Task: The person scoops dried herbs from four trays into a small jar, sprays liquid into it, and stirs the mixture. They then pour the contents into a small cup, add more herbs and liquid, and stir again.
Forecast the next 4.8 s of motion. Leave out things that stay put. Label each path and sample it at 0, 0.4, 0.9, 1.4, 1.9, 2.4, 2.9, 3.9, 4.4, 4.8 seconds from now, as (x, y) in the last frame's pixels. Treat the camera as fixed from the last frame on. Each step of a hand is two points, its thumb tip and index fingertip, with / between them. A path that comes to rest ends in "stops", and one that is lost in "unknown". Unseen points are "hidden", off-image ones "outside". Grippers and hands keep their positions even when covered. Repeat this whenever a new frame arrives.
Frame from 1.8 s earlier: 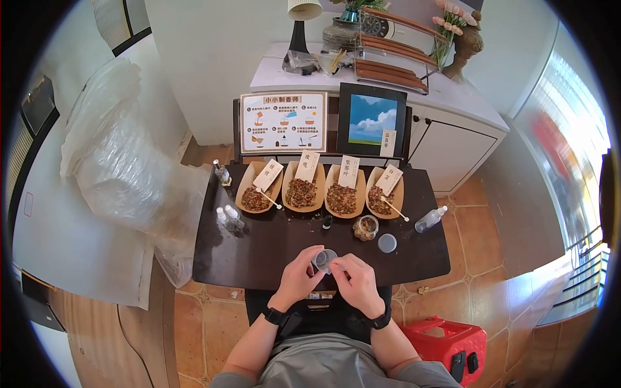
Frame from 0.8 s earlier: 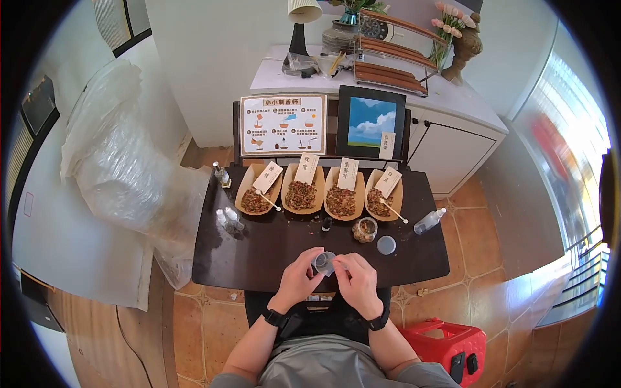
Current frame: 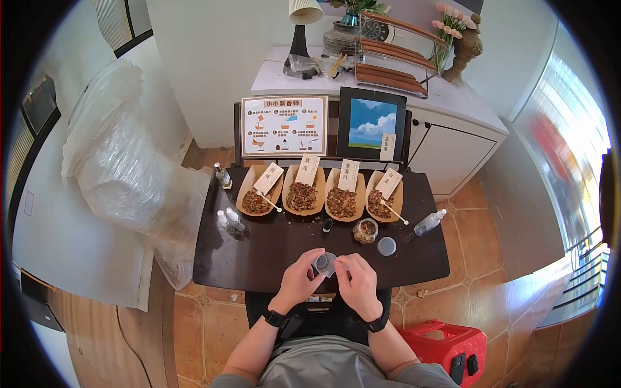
small clear spray bottle: (230, 227) (230, 227) (230, 227) (230, 227) (230, 227) (230, 227) (230, 227) (233, 249) (294, 260) (301, 257)
white spray pump cap with tube: (221, 215) (221, 215) (221, 215) (221, 215) (221, 215) (221, 215) (221, 215) (230, 239) (294, 251) (302, 251)
right hand: (333, 267)/(334, 262) (334, 267)/(335, 263) (336, 266)/(336, 262) (334, 268)/(336, 264) (334, 266)/(335, 263) (334, 263)/(334, 256) (330, 271)/(336, 254) (340, 278)/(345, 260) stops

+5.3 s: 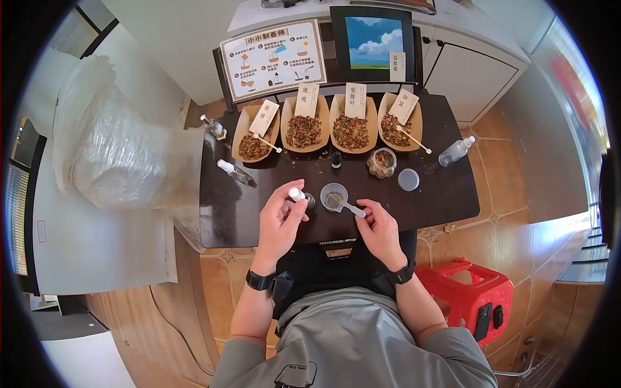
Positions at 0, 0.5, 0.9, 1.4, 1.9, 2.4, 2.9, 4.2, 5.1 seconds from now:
translucent plastic spoon: (349, 207) (348, 207) (348, 207) (348, 207) (348, 207) (343, 202) (338, 212) (346, 200) (323, 210)
white spray pump cap with tube: (296, 195) (244, 193) (287, 200) (291, 199) stops
left hand: (302, 201)/(301, 182) (248, 196)/(258, 187) (285, 200)/(299, 205) (290, 200)/(306, 200) (292, 204)/(306, 201) (291, 203)/(308, 196) (293, 206)/(310, 199) (294, 205)/(311, 195) (295, 206)/(307, 208)
right hand: (360, 218)/(360, 202) (356, 233)/(361, 231) (351, 232)/(360, 230) (300, 271)/(296, 255) (323, 265)/(334, 259) (351, 212)/(350, 200) (340, 218)/(339, 208) (353, 201)/(353, 195) (330, 219)/(330, 211)

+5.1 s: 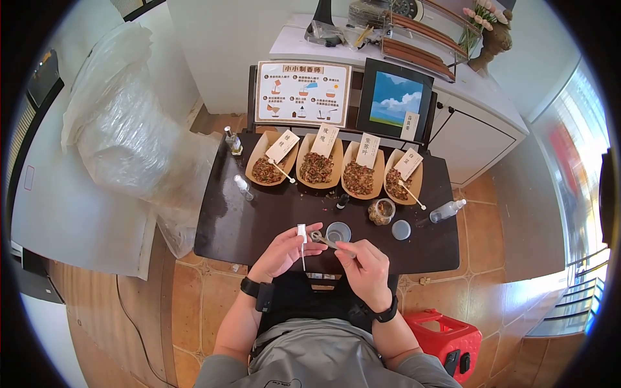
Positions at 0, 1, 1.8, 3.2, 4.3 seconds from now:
translucent plastic spoon: (331, 243) (345, 236) (340, 245) (345, 236) (348, 245)
right hand: (337, 252)/(339, 245) (353, 239)/(354, 234) (344, 250)/(345, 243) (353, 240)/(355, 234) (355, 250)/(355, 239)

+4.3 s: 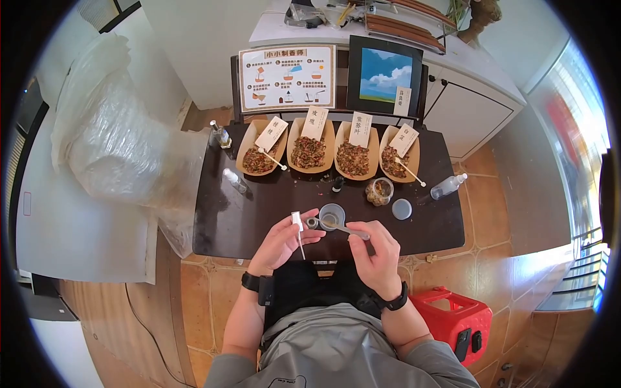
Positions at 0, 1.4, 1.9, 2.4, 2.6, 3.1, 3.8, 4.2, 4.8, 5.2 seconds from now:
small clear spray bottle: (312, 223) (317, 222) (317, 222) (317, 221) (317, 221) (313, 220) (249, 215) (225, 198) (225, 175) (225, 172)
white spray pump cap with tube: (296, 220) (307, 218) (304, 220) (304, 202) (308, 204) (315, 213) (243, 208) (216, 189) (215, 164) (215, 162)
left hand: (296, 223)/(311, 215) (296, 223)/(307, 226) (290, 225)/(300, 225) (291, 207)/(292, 198) (299, 210)/(296, 200) (311, 219)/(310, 208) (251, 211)/(247, 202) (225, 191)/(219, 184) (223, 168)/(216, 160) (219, 183)/(206, 172)
right hand: (353, 235)/(351, 224) (364, 225)/(366, 211) (370, 240)/(376, 216) (380, 235)/(377, 220) (379, 235)/(375, 221) (376, 234)/(373, 222) (372, 232)/(369, 223) stops

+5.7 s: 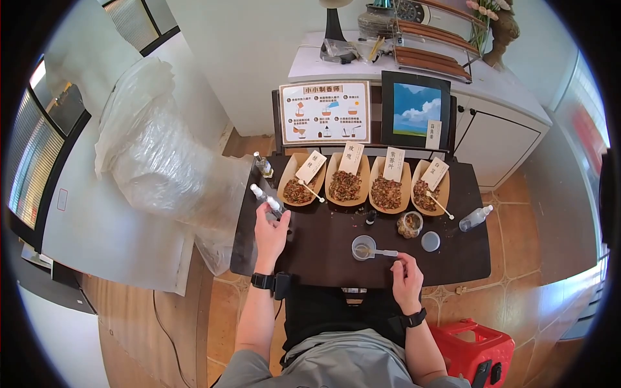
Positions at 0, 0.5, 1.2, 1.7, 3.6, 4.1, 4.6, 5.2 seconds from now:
translucent plastic spoon: (379, 252) (379, 252) (379, 252) (379, 252) (379, 252) (379, 252) (368, 253) (356, 258)
small clear spray bottle: (278, 213) (327, 253) (339, 245) (331, 240) (339, 254) stops
white spray pump cap with tube: (273, 204) (328, 245) (328, 242) (319, 237) (316, 243) (326, 245) stops
left hand: (286, 212)/(270, 203) (334, 248)/(332, 240) (337, 245)/(335, 233) (330, 239)/(326, 228) (310, 242)/(323, 246) (323, 243)/(336, 248) (323, 244)/(335, 247) (327, 247)/(341, 243)
right hand: (397, 262)/(397, 255) (395, 262)/(397, 255) (393, 263)/(395, 256) (393, 263)/(395, 256) (392, 263)/(394, 259) (390, 263)/(395, 251) (381, 256)/(379, 249) (370, 259)/(370, 252)

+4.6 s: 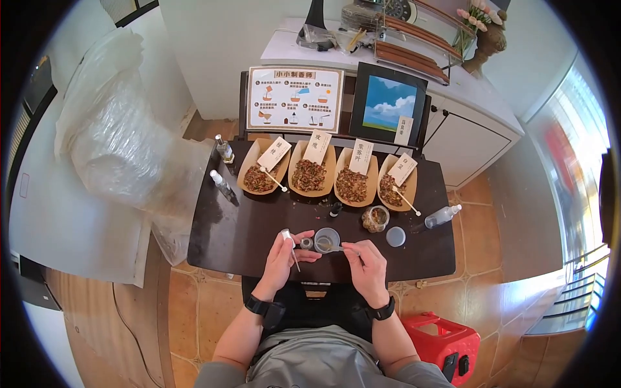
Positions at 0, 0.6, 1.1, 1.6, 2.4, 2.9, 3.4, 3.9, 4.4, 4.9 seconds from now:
translucent plastic spoon: (335, 247) (328, 252) (322, 252) (319, 254) (320, 254) (321, 255) (320, 258) (323, 257) (325, 256) (347, 254)
right hand: (347, 250)/(346, 244) (338, 255)/(338, 247) (330, 256)/(330, 250) (332, 259)/(332, 254) (333, 259)/(333, 253) (331, 260)/(332, 252) (330, 261)/(330, 254) (329, 261)/(329, 253) (331, 261)/(331, 254) (353, 256)/(353, 249)

